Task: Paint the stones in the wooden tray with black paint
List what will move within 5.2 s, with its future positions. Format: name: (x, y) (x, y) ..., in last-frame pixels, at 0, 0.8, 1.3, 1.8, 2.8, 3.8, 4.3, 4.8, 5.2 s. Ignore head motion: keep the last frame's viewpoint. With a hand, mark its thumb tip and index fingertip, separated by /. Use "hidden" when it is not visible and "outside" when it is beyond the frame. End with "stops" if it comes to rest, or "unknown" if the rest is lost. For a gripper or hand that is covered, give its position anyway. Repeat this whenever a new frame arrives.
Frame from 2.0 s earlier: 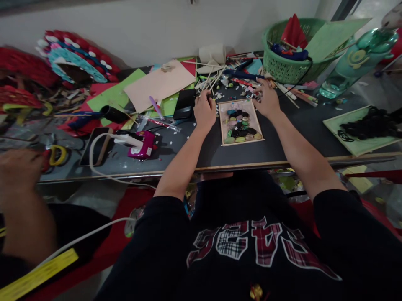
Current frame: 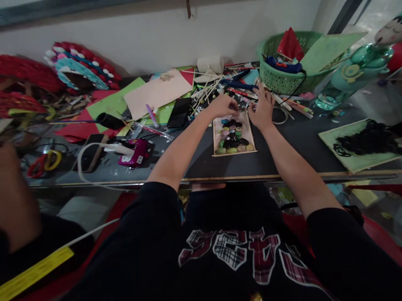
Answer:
left hand: (238, 114)/(237, 112) (237, 120)/(239, 117) (235, 121)/(239, 121) (238, 114)/(238, 111) (231, 110)/(230, 109) (236, 113)/(238, 113) (237, 113)/(237, 117) stops
right hand: (249, 103)/(253, 84) (248, 99)/(250, 92) (254, 98)/(251, 95) (244, 103)/(245, 102) (229, 111)/(229, 102) unknown

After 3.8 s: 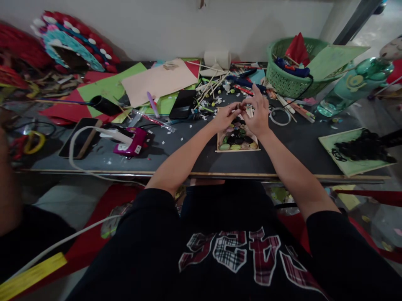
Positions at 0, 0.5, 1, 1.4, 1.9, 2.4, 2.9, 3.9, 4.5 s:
left hand: (243, 110)/(244, 111) (243, 111)/(242, 115) (242, 110)/(243, 113) (240, 111)/(242, 114) (241, 109)/(243, 113) (240, 108)/(243, 112) (241, 109)/(244, 112) (241, 107)/(243, 113) (231, 98)/(239, 102)

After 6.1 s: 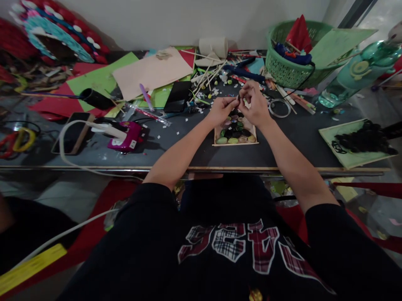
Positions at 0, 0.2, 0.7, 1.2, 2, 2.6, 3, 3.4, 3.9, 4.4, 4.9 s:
small dark stone: (238, 98) (238, 98) (239, 96) (237, 96) (238, 95) (234, 90) (234, 89) (235, 91) (239, 98) (239, 100) (239, 102)

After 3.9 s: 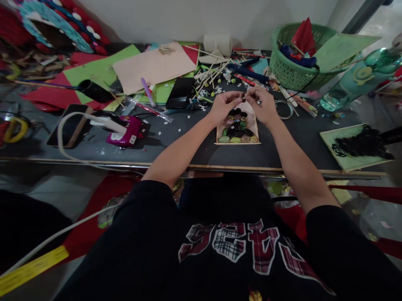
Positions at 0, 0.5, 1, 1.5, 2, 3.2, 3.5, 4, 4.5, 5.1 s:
small dark stone: (242, 98) (243, 99) (243, 102) (243, 111) (243, 98) (242, 98) (237, 93) (236, 94) (237, 95) (240, 99)
right hand: (244, 97)/(243, 100) (244, 98)/(242, 101) (239, 101)/(243, 103) (241, 115)/(247, 104) (240, 102)/(247, 87) (238, 101)/(239, 90) (283, 77)/(258, 73) (288, 77)/(256, 78) (268, 78)/(264, 97) (251, 90)/(269, 100)

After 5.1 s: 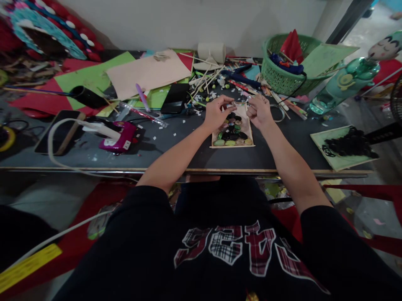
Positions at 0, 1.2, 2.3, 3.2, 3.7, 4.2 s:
left hand: (239, 107)/(233, 102) (239, 108)/(235, 102) (240, 108)/(236, 102) (239, 107)/(236, 101) (237, 106)/(235, 99) (236, 107)/(234, 90)
right hand: (244, 95)/(262, 104) (243, 98)/(254, 102) (240, 103)/(251, 77) (249, 92)/(251, 102) (245, 94)/(261, 105) (246, 95)/(260, 106)

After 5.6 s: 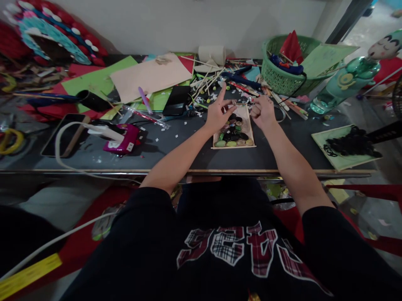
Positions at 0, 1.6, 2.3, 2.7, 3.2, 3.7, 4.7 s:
left hand: (238, 108)/(233, 86) (238, 109)/(236, 101) (236, 107)/(238, 101) (234, 109)/(240, 103) (235, 107)/(237, 100) (239, 108)/(239, 102) (228, 102)/(229, 101)
right hand: (249, 93)/(260, 103) (233, 107)/(237, 98) unknown

